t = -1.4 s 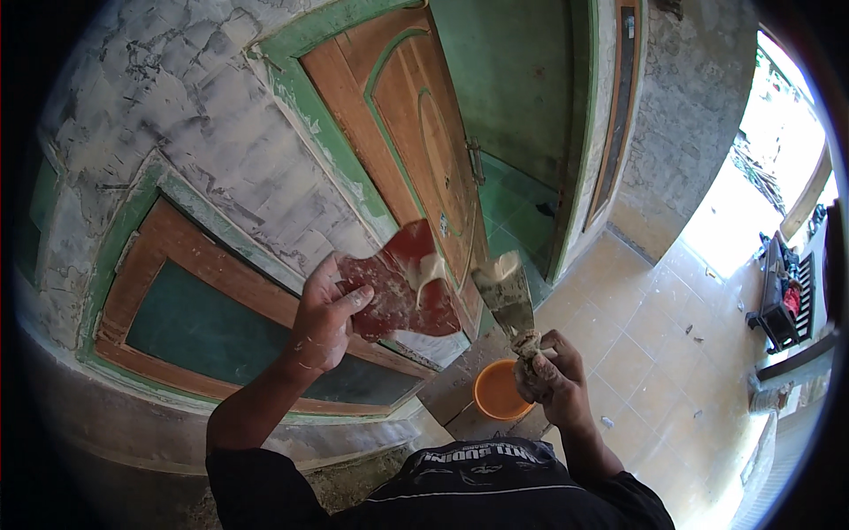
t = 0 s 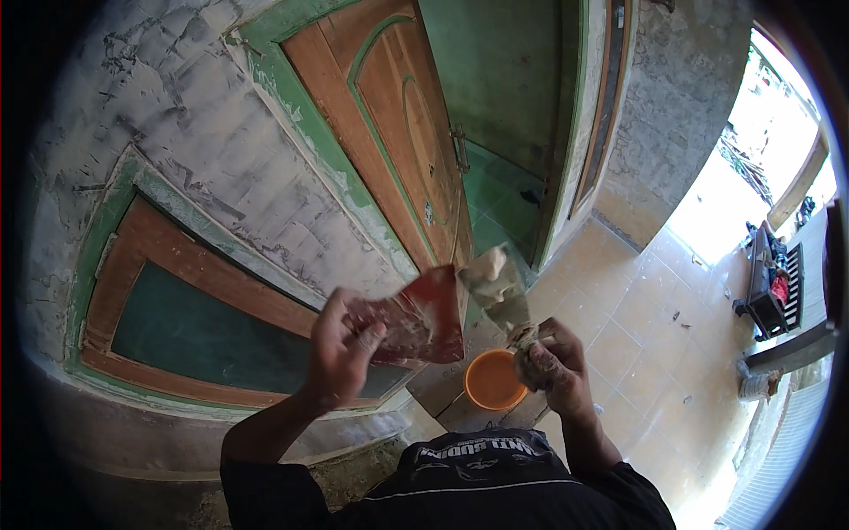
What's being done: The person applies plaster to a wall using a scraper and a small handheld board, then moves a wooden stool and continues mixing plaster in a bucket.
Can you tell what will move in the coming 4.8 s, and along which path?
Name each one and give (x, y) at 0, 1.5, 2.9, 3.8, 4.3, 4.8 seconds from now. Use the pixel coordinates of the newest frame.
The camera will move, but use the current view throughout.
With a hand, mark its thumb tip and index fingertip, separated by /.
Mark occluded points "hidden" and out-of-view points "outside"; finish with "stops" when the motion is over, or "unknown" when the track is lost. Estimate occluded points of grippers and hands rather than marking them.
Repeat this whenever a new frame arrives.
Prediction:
red plastic scraper: (411, 322) (384, 280) (401, 330) (440, 322) (457, 351) (445, 280)
metal putty knife: (505, 305) (479, 337) (489, 327) (497, 326) (499, 317) (550, 319)
left hand: (380, 328)/(374, 306) (351, 293)/(340, 261) (367, 322)/(380, 306) (420, 348)/(421, 324) (427, 338)/(442, 326) (411, 290)/(414, 271)
right hand: (537, 349)/(532, 350) (527, 362)/(516, 365) (519, 347)/(528, 334) (536, 350)/(529, 360) (527, 343)/(538, 330) (581, 356)/(577, 350)

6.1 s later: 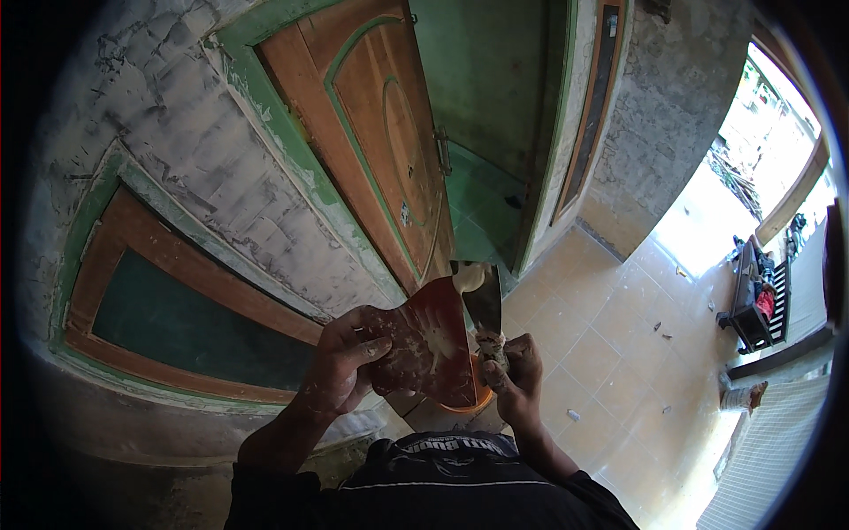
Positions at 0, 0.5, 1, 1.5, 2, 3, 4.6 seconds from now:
red plastic scraper: (424, 344) (417, 360) (404, 355) (398, 337) (353, 305) (390, 363) (387, 325)
metal putty knife: (484, 314) (469, 319) (464, 321) (479, 314) (488, 334) (453, 334) (469, 341)
left hand: (388, 341)/(395, 325) (389, 341)/(400, 331) (365, 333)/(366, 316) (367, 325)/(373, 307) (323, 305)/(322, 290) (366, 344)/(368, 326) (373, 345)/(365, 332)
right hand: (486, 364)/(500, 354) (493, 375)/(492, 370) (505, 371)/(481, 363) (486, 368)/(500, 354) (493, 372)/(505, 365) (493, 357)/(501, 352) (502, 378)/(496, 382)

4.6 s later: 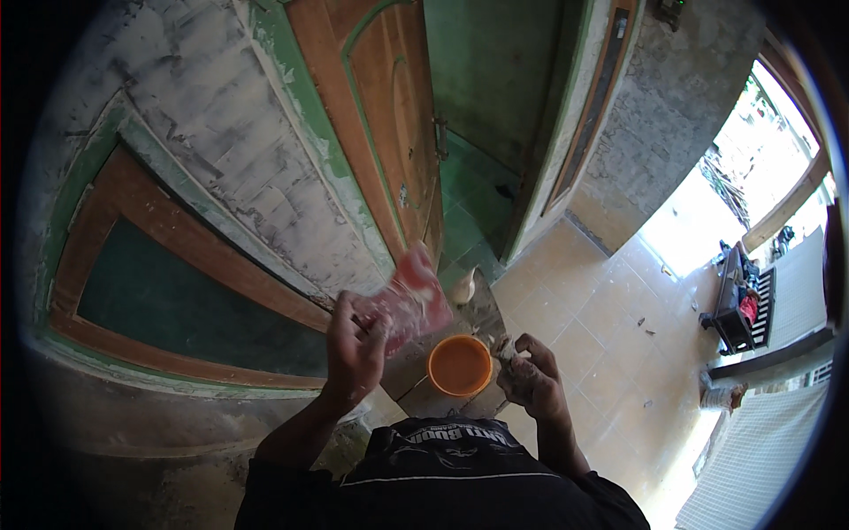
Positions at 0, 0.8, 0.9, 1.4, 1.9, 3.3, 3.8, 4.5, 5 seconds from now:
red plastic scraper: (405, 302) (389, 325) (378, 314) (424, 343) (435, 351) (409, 292) (434, 301) (363, 122) (298, 77)
metal putty knife: (487, 321) (484, 328) (501, 328) (472, 318) (470, 301) (488, 295) (491, 286) (511, 292) (507, 283)
left hand: (389, 322)/(381, 309) (360, 323)/(359, 306) (349, 317)/(345, 299) (394, 350)/(395, 341) (400, 350)/(395, 330) (377, 302)/(359, 271) (405, 315)/(395, 300) (311, 132)/(331, 117) (258, 103)/(279, 86)
right hand: (520, 357)/(512, 362) (515, 349)/(527, 343) (521, 356)/(532, 349) (509, 355)/(496, 361) (483, 353)/(479, 333) (514, 350)/(489, 339) (527, 337)/(496, 337) (530, 334)/(509, 331) (527, 319)/(511, 315)

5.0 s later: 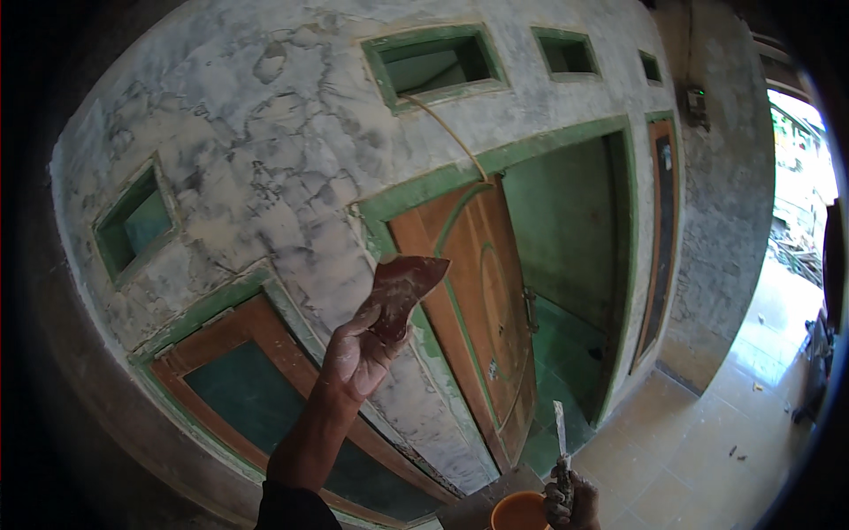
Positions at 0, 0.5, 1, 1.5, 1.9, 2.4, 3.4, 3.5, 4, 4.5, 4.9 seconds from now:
red plastic scraper: (402, 290) (220, 302) (115, 232) (125, 103) (194, 72) (185, 92) (182, 70) (199, 60) (277, 158) (322, 328) (332, 357)
metal putty knife: (561, 443) (528, 427) (498, 424) (501, 425) (515, 423) (520, 419) (534, 420) (538, 420) (541, 419) (489, 407) (435, 413)
left hand: (375, 306)/(389, 294) (209, 330)/(212, 309) (105, 258)/(103, 240) (129, 125)/(129, 92) (186, 105)/(195, 72) (177, 119)/(189, 96) (177, 103)/(189, 80) (187, 90)/(202, 64) (280, 191)/(284, 156) (297, 345)/(306, 327) (298, 377)/(302, 350)
right hand: (576, 472)/(560, 468) (548, 453)/(531, 453) (517, 447)/(504, 451) (522, 452)/(502, 447) (535, 452)/(517, 451) (535, 446)/(523, 448) (550, 448)/(539, 451) (554, 451)/(543, 452) (554, 450)/(544, 455) (517, 441)/(498, 438) (476, 453)/(460, 453)

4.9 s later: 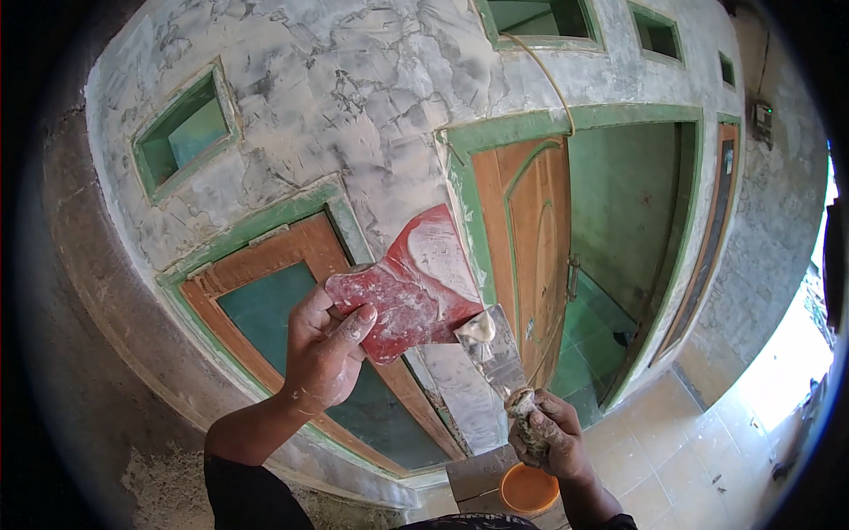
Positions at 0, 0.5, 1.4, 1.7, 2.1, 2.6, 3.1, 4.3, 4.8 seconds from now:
red plastic scraper: (411, 289) (420, 312) (449, 389) (419, 359) (439, 358) (445, 404) (450, 404) outside outside
metal putty knife: (499, 364) (499, 375) (515, 367) (522, 389) (503, 399) (513, 399) (511, 405) (519, 404) (535, 398)
left hand: (368, 309)/(375, 277) (394, 324)/(406, 308) (418, 375)/(435, 364) (386, 349)/(402, 334) (406, 373)/(412, 354) (416, 391)/(433, 378) (426, 412)/(435, 403) (227, 8)/outside outside
right hand: (537, 414)/(515, 411) (535, 414)/(519, 414) (525, 402)/(538, 381) (545, 416)/(554, 401) (541, 433)/(519, 439) (537, 427)/(548, 411) (540, 439)/(527, 449) (530, 434)/(537, 420) (544, 427)/(550, 419)

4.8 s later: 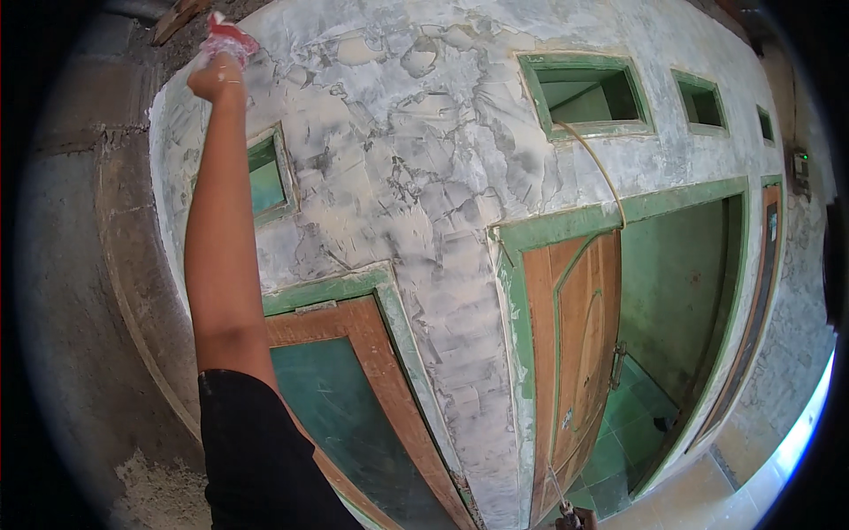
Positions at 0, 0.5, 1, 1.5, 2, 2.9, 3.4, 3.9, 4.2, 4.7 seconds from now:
red plastic scraper: (227, 41) (304, 35) (267, 55) (315, 26) (254, 43) (265, 62) (306, 39) (281, 51) (300, 74) (399, 367)
metal putty knife: (558, 490) (548, 489) (561, 491) (555, 487) (557, 490) (552, 491) (548, 493) (557, 494) (554, 502) (525, 483)
left hand: (220, 49)/(216, 46) (296, 55)/(305, 41) (256, 69)/(261, 63) (298, 50)/(304, 44) (247, 68)/(249, 65) (251, 92)/(267, 67) (297, 66)/(305, 54) (268, 79)/(282, 61) (284, 103)/(293, 89) (355, 377)/(365, 353)
right hand: (562, 519)/(570, 511) (552, 515)/(559, 508) (561, 521)/(568, 512) (555, 519)/(564, 510) (559, 520)/(566, 511) (553, 522)/(561, 513) (549, 523)/(557, 515) (560, 523)/(565, 514) (556, 529)/(562, 520) (545, 517)/(533, 525)

